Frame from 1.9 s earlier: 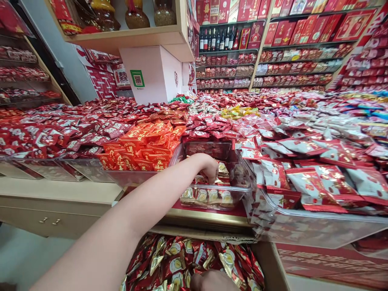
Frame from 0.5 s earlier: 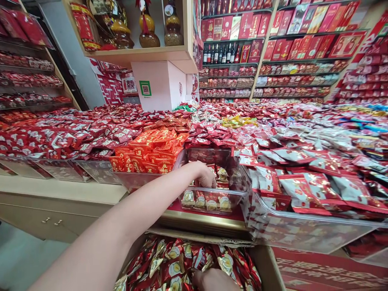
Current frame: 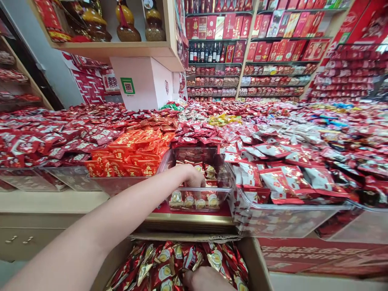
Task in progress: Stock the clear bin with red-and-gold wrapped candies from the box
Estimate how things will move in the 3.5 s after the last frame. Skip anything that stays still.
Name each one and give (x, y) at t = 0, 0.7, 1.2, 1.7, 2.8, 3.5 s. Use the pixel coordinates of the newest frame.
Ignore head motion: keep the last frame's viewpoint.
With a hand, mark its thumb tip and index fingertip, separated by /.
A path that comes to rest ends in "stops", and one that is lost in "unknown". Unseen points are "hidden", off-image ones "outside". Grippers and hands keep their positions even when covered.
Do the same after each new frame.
left hand: (198, 203)/(203, 200) (199, 189)/(204, 189) (213, 193)/(217, 189) (215, 189)/(215, 186) (172, 259)/(171, 231) (173, 260)/(178, 259)
right hand: outside/(190, 290) outside/(191, 290) outside/(190, 290) outside/(190, 289) (179, 260)/(178, 263) (170, 257)/(181, 254)

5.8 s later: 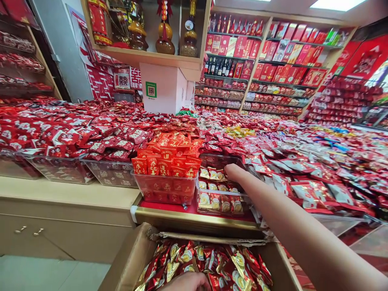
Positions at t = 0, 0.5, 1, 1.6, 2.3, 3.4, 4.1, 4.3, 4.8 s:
red-and-gold wrapped candy: hidden hidden hidden hidden hidden hidden (180, 249) (192, 255) (189, 260)
red-and-gold wrapped candy: hidden hidden hidden hidden hidden hidden (214, 267) (211, 261) (209, 274)
right hand: (223, 176)/(225, 175) (212, 176)/(212, 172) (211, 175)/(212, 177) (210, 191)/(207, 191) (222, 192)/(224, 191) outside (224, 257)/(221, 255) (223, 252)/(219, 248) (214, 265)/(218, 275)

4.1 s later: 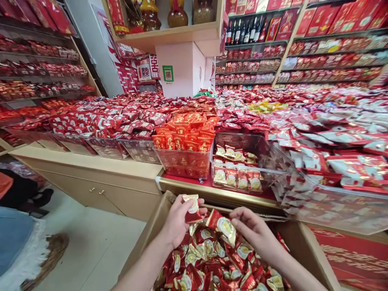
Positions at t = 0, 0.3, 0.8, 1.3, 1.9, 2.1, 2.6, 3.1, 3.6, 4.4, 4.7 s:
red-and-gold wrapped candy: (192, 208) (202, 213) (200, 218) (193, 226) (196, 227) (196, 230) (197, 220) (223, 233) (219, 152) (217, 162) hidden
left hand: (196, 200)/(193, 199) (209, 208)/(210, 208) (209, 219)/(203, 210) (196, 209)/(200, 211) (202, 217)/(202, 217) (203, 220)/(204, 218) (202, 219)/(199, 209) (223, 241)/(222, 210) unknown
right hand: (231, 219)/(229, 219) (230, 215)/(228, 213) (222, 224)/(226, 233) (231, 229)/(225, 229) (240, 152)/(240, 152) (242, 161)/(244, 157) (241, 149)/(237, 149) (225, 222)/(227, 229) (220, 152)/(218, 155) (218, 164)/(216, 164) (224, 150)/(222, 151)

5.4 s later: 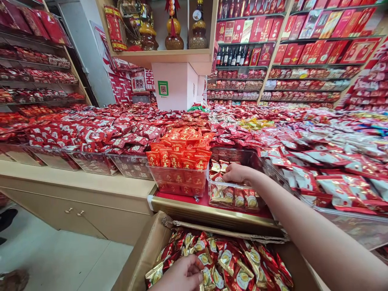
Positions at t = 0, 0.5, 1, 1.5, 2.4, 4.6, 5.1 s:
left hand: (202, 281)/(203, 274) (202, 281)/(204, 274) (201, 282)/(204, 275) (203, 280)/(205, 275) (205, 282)/(204, 275) (202, 272)/(205, 271) (183, 256)/(191, 248)
right hand: (223, 182)/(226, 183) (218, 185)/(216, 179) (215, 191)/(216, 186) (213, 190)/(217, 184) (225, 186)/(223, 189) unknown

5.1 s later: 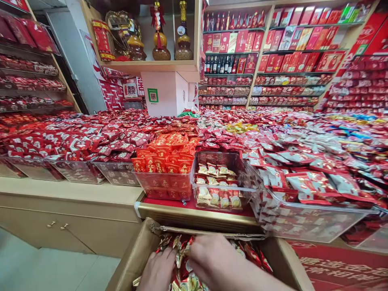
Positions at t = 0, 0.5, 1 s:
left hand: (170, 262)/(180, 254) (187, 244)/(191, 247) (203, 238)/(201, 233)
right hand: (194, 253)/(195, 255) (207, 263)/(200, 243) (206, 255)/(205, 253)

